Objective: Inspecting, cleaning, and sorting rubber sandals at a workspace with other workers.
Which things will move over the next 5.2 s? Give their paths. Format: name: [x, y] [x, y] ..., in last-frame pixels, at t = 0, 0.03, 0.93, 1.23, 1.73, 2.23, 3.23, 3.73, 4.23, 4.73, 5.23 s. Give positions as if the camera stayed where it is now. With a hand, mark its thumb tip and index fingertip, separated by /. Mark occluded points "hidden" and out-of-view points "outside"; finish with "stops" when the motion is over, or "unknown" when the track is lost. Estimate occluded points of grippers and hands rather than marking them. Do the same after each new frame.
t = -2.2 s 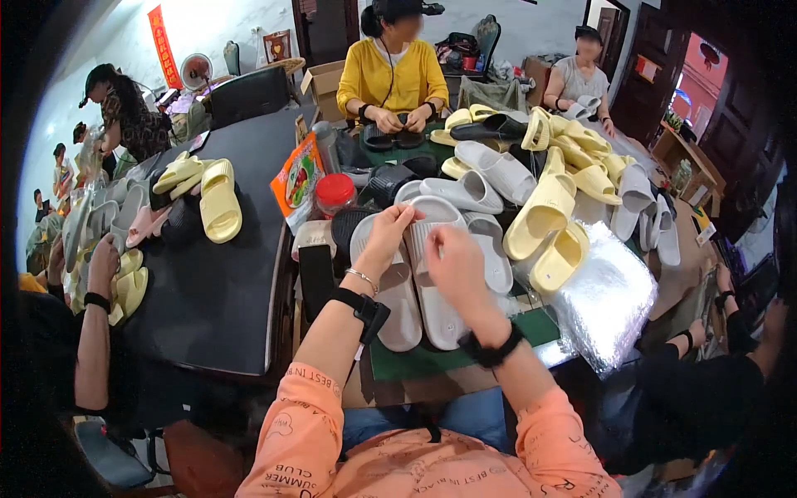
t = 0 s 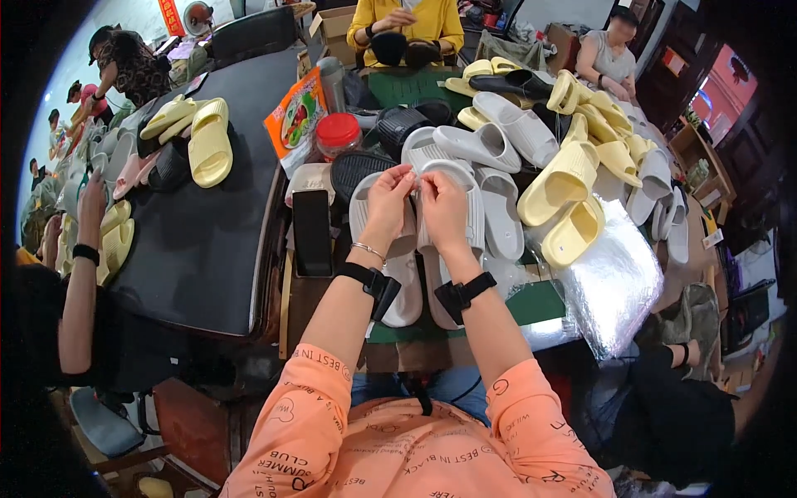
light gray ribbed sandal: [392, 258] [392, 258] [392, 258] [392, 258] [392, 258] [392, 258] [392, 258] [392, 258] [384, 252] [546, 125] [573, 159]
light gray ribbed sandal: [456, 239] [456, 239] [456, 239] [456, 239] [456, 239] [456, 239] [456, 239] [456, 239] [457, 221] [611, 158] [609, 191]
left hand: [410, 174]/[409, 167] [411, 174]/[409, 168] [403, 171]/[410, 171] [406, 172]/[414, 171] [408, 173]/[417, 172] [410, 177]/[413, 174] [415, 179]/[417, 181] [402, 171]/[406, 172] [366, 150]/[363, 138] [142, 235]/[133, 254] [170, 246]/[171, 245]
right hand: [425, 182]/[425, 183] [425, 182]/[426, 184] [425, 182]/[425, 184] [425, 183]/[425, 181] [427, 182]/[427, 181] [424, 185]/[422, 186] [424, 186]/[425, 190] [436, 272]/[441, 264] [421, 260]/[423, 227] [565, 149]/[585, 129] [574, 184]/[594, 158]

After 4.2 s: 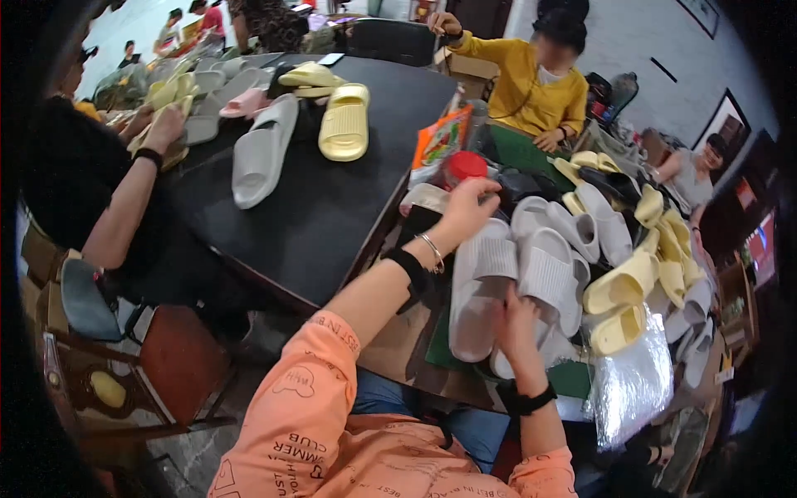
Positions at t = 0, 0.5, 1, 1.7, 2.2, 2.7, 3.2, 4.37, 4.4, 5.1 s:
light gray ribbed sandal: [482, 289] [633, 233] [639, 267] stops
light gray ribbed sandal: [543, 286] [671, 275] [658, 303] [654, 317] stops
light gray ribbed sandal: [257, 168] [257, 159] [260, 165] [513, 288] [572, 337] [537, 322] [520, 287] [510, 278] [518, 276] [540, 288]
light gray ribbed sandal: [276, 124] [277, 121] [273, 119] [607, 258] [668, 335] [680, 338] [583, 330] [441, 271] [442, 271] [474, 270]
left hand: [495, 198]/[494, 187] [239, 168]/[220, 179] [265, 193]/[264, 192] [446, 315]/[458, 305] [507, 340]/[515, 327] [462, 311]/[472, 297] [544, 228]/[537, 226] [431, 274]/[416, 231] [432, 274]/[416, 231] [462, 269]/[454, 229]
right hand: [496, 308]/[509, 281] [641, 257]/[660, 245] [633, 288]/[655, 272] [566, 314]/[547, 263] [615, 378]/[597, 325] [657, 356]/[649, 323] [582, 363]/[588, 348] [493, 298]/[503, 271] [497, 298]/[511, 269] [572, 341]/[577, 331]

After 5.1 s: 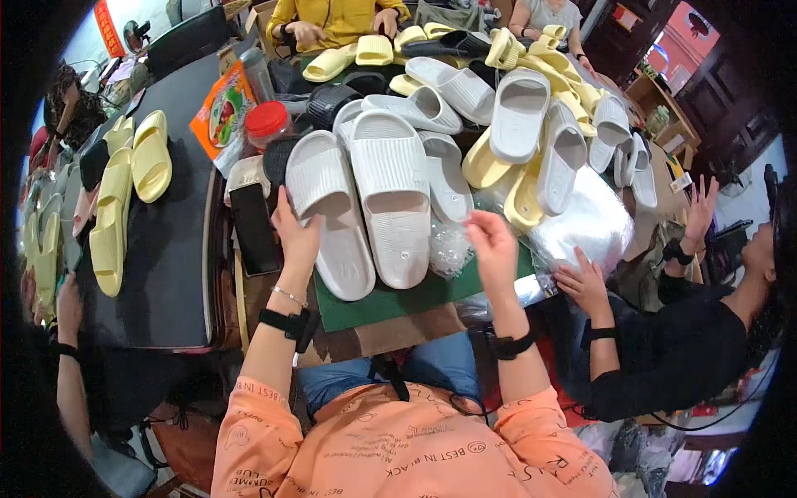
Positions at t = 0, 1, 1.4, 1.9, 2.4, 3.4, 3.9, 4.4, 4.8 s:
light gray ribbed sandal: [329, 212] [320, 206] [321, 209] [318, 211] [318, 211] [326, 214] [323, 211] [329, 214] [334, 229]
left hand: [314, 219]/[282, 186] [389, 258]/[381, 217] [389, 258]/[380, 216] [356, 250]/[359, 233] [359, 236]/[373, 223] [312, 155]/[310, 164] [306, 165]/[303, 172] [310, 153]/[310, 143] [316, 145]/[318, 137]
right hand: [470, 228]/[471, 215] [514, 308]/[517, 308] [633, 441]/[617, 456] [418, 244]/[409, 262] [382, 244]/[378, 244] [318, 229]/[315, 236] [311, 206]/[313, 201] [319, 222]/[313, 214] [422, 280]/[420, 275]

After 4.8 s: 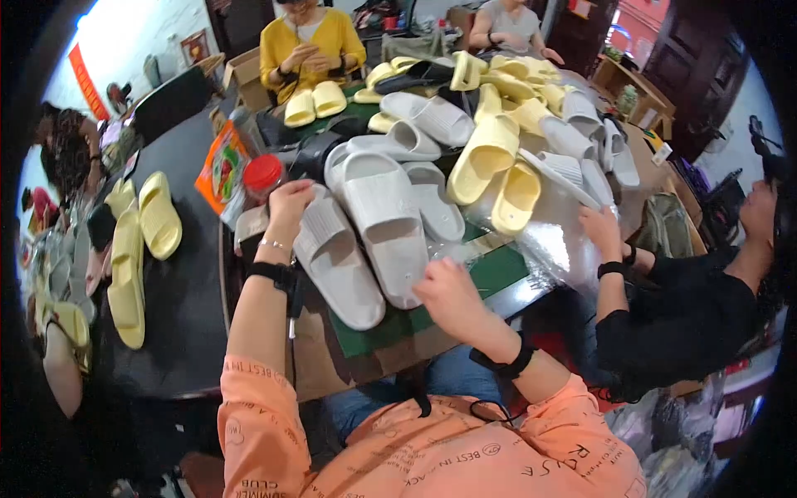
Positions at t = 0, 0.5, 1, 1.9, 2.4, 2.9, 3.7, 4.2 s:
left hand: [311, 190]/[312, 183] [324, 171]/[326, 168] [364, 171]/[367, 171] [329, 181]/[334, 175] [330, 184]/[338, 179] [334, 188]/[339, 183] [330, 189]/[334, 190] [333, 190]/[336, 190]
right hand: [426, 295]/[424, 292] [384, 281]/[382, 268] [375, 237]/[377, 235] [343, 184]/[345, 184] [346, 186]/[343, 185] [346, 189]/[343, 186] stops

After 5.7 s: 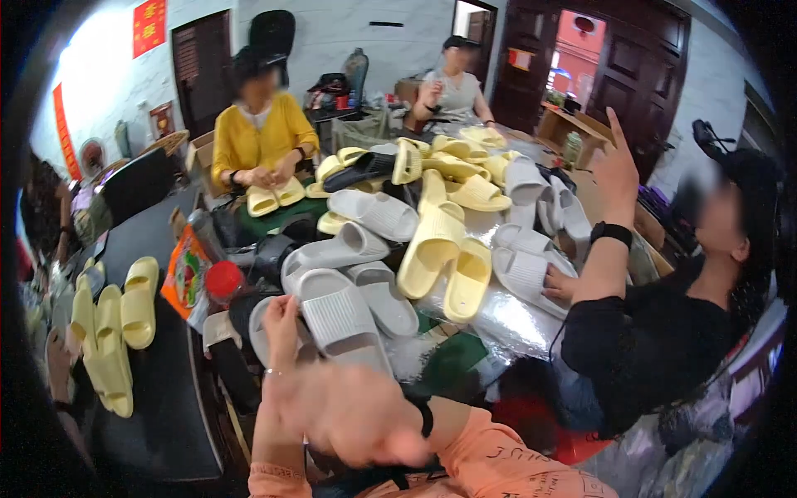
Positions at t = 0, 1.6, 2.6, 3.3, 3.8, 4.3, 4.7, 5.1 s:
right hand: [366, 453]/[338, 449] outside outside outside outside outside outside outside

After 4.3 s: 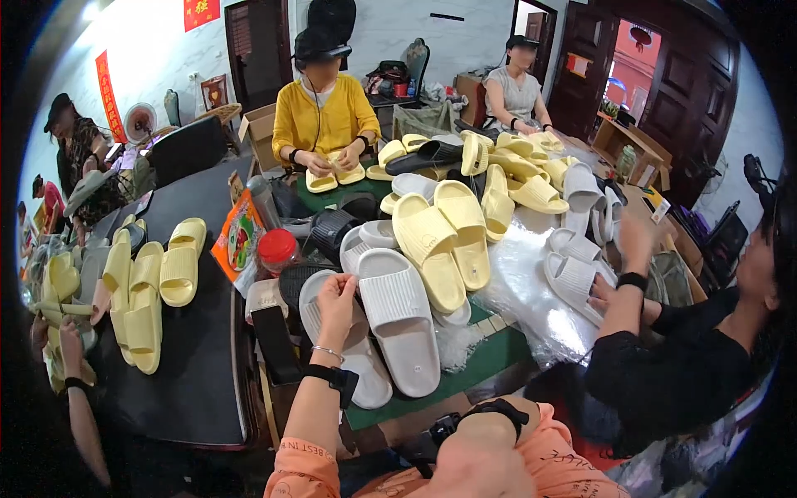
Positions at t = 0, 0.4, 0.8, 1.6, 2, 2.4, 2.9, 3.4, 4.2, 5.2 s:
light gray ribbed sandal: [398, 320] [398, 320] [398, 320] [398, 320] [398, 320] [398, 320] [398, 315] [398, 314] [495, 232] [511, 243]
light gray ribbed sandal: [352, 342] [352, 342] [352, 342] [352, 342] [352, 342] [352, 342] [352, 342] [341, 306] [419, 257] [481, 256]
left hand: [353, 278]/[354, 278] [355, 277]/[356, 278] [357, 277]/[358, 277] [356, 278]/[357, 278] [355, 278]/[356, 277] [357, 278]/[357, 277] [354, 275]/[355, 273] [360, 309]/[346, 279] unknown
right hand: outside outside outside outside outside [465, 481]/[449, 484] [381, 352]/[375, 339] [362, 353]/[363, 322] [453, 278]/[470, 242] [493, 322]/[504, 307]

